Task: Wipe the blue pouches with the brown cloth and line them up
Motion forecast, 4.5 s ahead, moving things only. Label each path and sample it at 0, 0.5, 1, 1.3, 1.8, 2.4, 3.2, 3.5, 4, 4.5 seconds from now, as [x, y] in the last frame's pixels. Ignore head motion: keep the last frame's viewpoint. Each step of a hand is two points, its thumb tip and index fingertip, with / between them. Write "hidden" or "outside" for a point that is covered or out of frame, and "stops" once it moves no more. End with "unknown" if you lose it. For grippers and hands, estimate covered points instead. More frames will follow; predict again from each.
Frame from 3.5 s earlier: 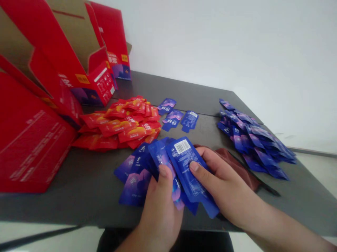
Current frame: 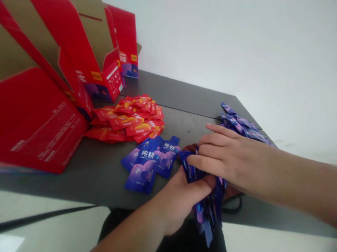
large bunch of blue pouches: [206, 189] [198, 194] [218, 113] [207, 126] [205, 130] [203, 130] [203, 129] [205, 128] [213, 121] [213, 120]
left hand: [216, 168]/[207, 166] [212, 164]/[214, 184] unknown
right hand: [206, 177]/[190, 171] [198, 174]/[187, 173] [202, 132]/[206, 116] [194, 144]/[202, 112] [196, 146]/[199, 125] [194, 139]/[203, 120] [196, 137]/[200, 121] [196, 134]/[199, 124] [203, 124]/[206, 121] [201, 126]/[204, 119]

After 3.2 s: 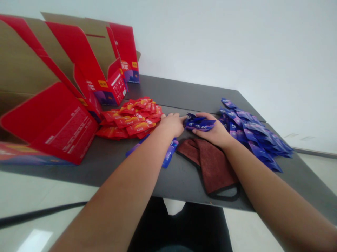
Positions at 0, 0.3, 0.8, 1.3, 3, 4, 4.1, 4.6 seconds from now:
large bunch of blue pouches: [199, 123] [200, 123] [207, 115] [208, 115] [204, 124] [210, 114] [209, 114] [204, 113]
left hand: [186, 127]/[184, 120] [188, 126]/[186, 121] [188, 121]/[185, 116] [196, 114]/[192, 111] [202, 111]/[204, 124] [203, 137]/[204, 107] [204, 138]/[203, 109] unknown
right hand: [192, 132]/[196, 116] [192, 129]/[195, 120] [198, 119]/[201, 116] [196, 120]/[200, 114] [210, 111]/[210, 114] [199, 122]/[218, 99] [199, 125]/[217, 100] [197, 119]/[205, 108]

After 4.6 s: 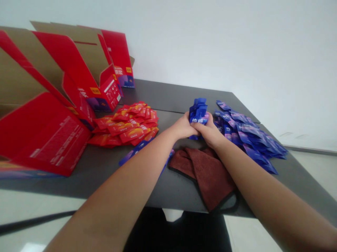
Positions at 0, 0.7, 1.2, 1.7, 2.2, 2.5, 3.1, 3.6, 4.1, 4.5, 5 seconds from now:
brown cloth: [207, 176] [207, 176] [207, 176] [209, 174] [216, 178] [221, 187] [233, 186] [237, 189] [233, 187] [238, 194] [234, 191]
large bunch of blue pouches: [199, 116] [195, 124] [185, 128] stops
blue pouch: [165, 160] [165, 160] [165, 160] [162, 155] [197, 175] [206, 167] [203, 186] [200, 173] [202, 185] [201, 178] [203, 171]
right hand: [191, 123]/[200, 112] [194, 118]/[199, 119] [195, 146]/[199, 128] [199, 169]/[194, 159] [215, 165]/[205, 155] [204, 190]/[197, 181] [210, 163]/[207, 159] [200, 189]/[198, 195] [208, 163]/[202, 162] [203, 189]/[198, 192] [220, 156]/[221, 153]

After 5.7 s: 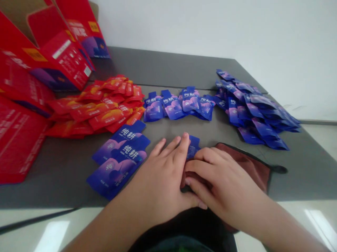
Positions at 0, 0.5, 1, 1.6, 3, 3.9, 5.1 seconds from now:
brown cloth: [240, 172] [234, 178] [239, 173] [239, 173] [210, 148] [222, 162] [244, 162]
blue pouch: [192, 154] [187, 167] [187, 159] [192, 172] [256, 93] hidden hidden
blue pouch: [117, 167] [117, 167] [117, 167] [117, 167] hidden [184, 168] [193, 177]
left hand: [204, 202]/[190, 138] [194, 198]/[181, 138] [192, 187]/[182, 137] [179, 194]/[189, 179] unknown
right hand: [192, 176]/[187, 173] [202, 147]/[196, 144] [188, 167]/[185, 172] [210, 139]/[204, 138] [248, 90]/[252, 89] [221, 156]/[204, 142] [193, 155]/[189, 152]

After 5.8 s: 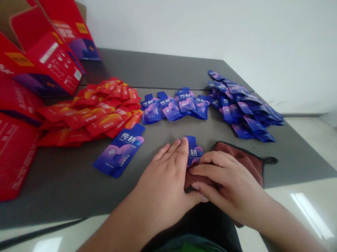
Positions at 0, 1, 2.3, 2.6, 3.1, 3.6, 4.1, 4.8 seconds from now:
brown cloth: [237, 167] [237, 166] [238, 162] [230, 167] [231, 164] [235, 165] [224, 166] [236, 162]
blue pouch: [193, 160] [193, 160] [194, 170] [198, 161] [191, 167] [187, 166] [193, 172] [196, 169]
left hand: [202, 193]/[188, 142] [203, 198]/[189, 143] [200, 192]/[190, 145] [210, 189]/[203, 159] [194, 176]/[189, 149] [199, 191]/[189, 142] [197, 197]/[190, 147] [205, 194]/[190, 145]
right hand: [195, 183]/[188, 175] [193, 184]/[189, 185] [197, 158]/[195, 157] [214, 137]/[214, 137] [216, 139]/[216, 133] [188, 169]/[188, 173] [203, 155]/[200, 153] [194, 164]/[194, 164]

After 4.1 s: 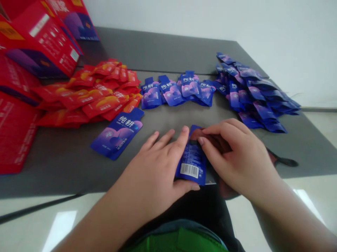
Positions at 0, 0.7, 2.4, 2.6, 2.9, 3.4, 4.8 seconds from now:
brown cloth: [226, 154] [240, 150] [224, 140] [224, 140] [224, 140] [224, 140] [221, 153]
blue pouch: [192, 158] [195, 156] [167, 106] [208, 101] [288, 54] [252, 70] hidden
blue pouch: [117, 134] [117, 134] [117, 134] [117, 134] [131, 123] [131, 126] [167, 145]
left hand: [196, 182]/[191, 133] [203, 180]/[192, 130] [142, 96]/[152, 111] unknown
right hand: [204, 141]/[202, 139] [194, 151]/[194, 151] [235, 74]/[206, 91] [244, 85]/[216, 99] [291, 36]/[286, 43] [250, 64]/[255, 65] [197, 131]/[193, 108]

